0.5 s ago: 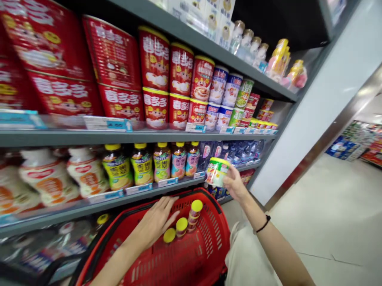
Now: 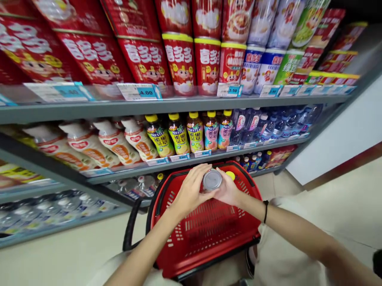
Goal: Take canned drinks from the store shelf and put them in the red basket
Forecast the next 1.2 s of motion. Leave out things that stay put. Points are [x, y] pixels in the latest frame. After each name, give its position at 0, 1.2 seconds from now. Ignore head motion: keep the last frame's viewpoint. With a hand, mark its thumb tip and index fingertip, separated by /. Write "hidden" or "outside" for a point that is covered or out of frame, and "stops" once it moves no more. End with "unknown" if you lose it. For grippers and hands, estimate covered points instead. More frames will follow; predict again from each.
left hand: [216, 188]/[214, 168] [220, 192]/[215, 175]

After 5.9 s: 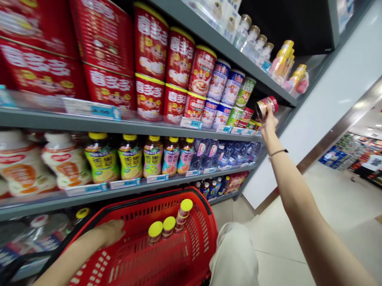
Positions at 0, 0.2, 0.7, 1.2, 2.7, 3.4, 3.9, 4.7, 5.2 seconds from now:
short red can with red lid: [267, 107] [260, 128] [162, 210] [164, 215] [161, 201] [155, 201] [150, 204] [161, 207] [166, 208]
left hand: [123, 234]/[120, 233] [132, 226]/[134, 223] [162, 224]/[161, 190] [168, 236]/[169, 197] [152, 202]/[154, 201] [142, 197]/[156, 203] [136, 199]/[160, 206] [150, 204]/[165, 205] [158, 207]/[166, 219]
right hand: [270, 105]/[267, 108] [263, 130]/[259, 126] [172, 191]/[159, 197] [173, 198]/[164, 209] [172, 188]/[166, 209] [178, 189]/[170, 199] [169, 198]/[165, 190] [168, 203]/[165, 190] [170, 198]/[166, 194]

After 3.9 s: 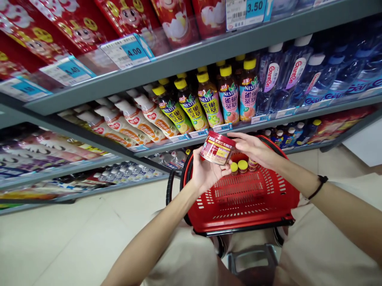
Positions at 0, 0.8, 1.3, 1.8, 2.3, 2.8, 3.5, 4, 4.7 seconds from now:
short red can with red lid: [217, 149] [228, 152] [234, 154] [235, 156] [229, 153] [223, 156] [225, 160] [226, 159] [218, 156]
left hand: [204, 144]/[228, 152] [216, 150]/[232, 151] [224, 153]/[235, 163] [238, 162]/[235, 161] [228, 155]/[230, 153] [208, 147]/[232, 163] [214, 148]/[232, 163] [211, 149]/[230, 156] [203, 145]/[227, 159]
right hand: [234, 145]/[228, 136] [234, 150]/[229, 137] [235, 145]/[230, 140] [229, 145]/[232, 150] [239, 135]/[231, 148] [232, 147]/[226, 138] [229, 157]/[222, 141] [235, 141]/[224, 142] [239, 137]/[233, 143]

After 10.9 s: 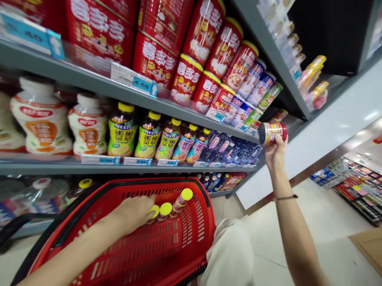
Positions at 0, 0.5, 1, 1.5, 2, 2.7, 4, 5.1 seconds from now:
short red can with red lid: [273, 133] [175, 186] [174, 198] [175, 197] [177, 204] [170, 193] [162, 187] [162, 192]
left hand: [153, 208]/[153, 204] [165, 202]/[174, 175] [174, 212]/[180, 181] [174, 213]/[181, 181] [179, 224]/[179, 188] [182, 201]/[169, 179] [156, 175]/[165, 179] [154, 180]/[167, 187]
right hand: [276, 135]/[281, 128] [184, 178]/[178, 175] [180, 188]/[170, 194] [181, 184]/[168, 201] [182, 185]/[181, 196] [180, 180]/[163, 193] [191, 178]/[177, 181] [183, 184]/[172, 183]

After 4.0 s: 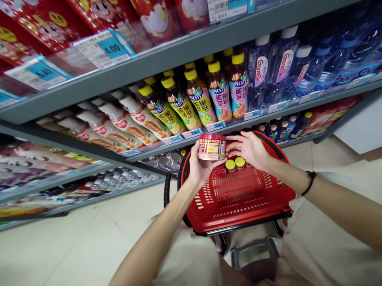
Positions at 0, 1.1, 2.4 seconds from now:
short red can with red lid: [212, 148] [214, 152] [229, 155]
left hand: [200, 140]/[212, 140] [203, 143]/[218, 146] [218, 145]/[231, 159]
right hand: [239, 132]/[226, 139] [229, 142]/[221, 142] [230, 140]/[237, 146]

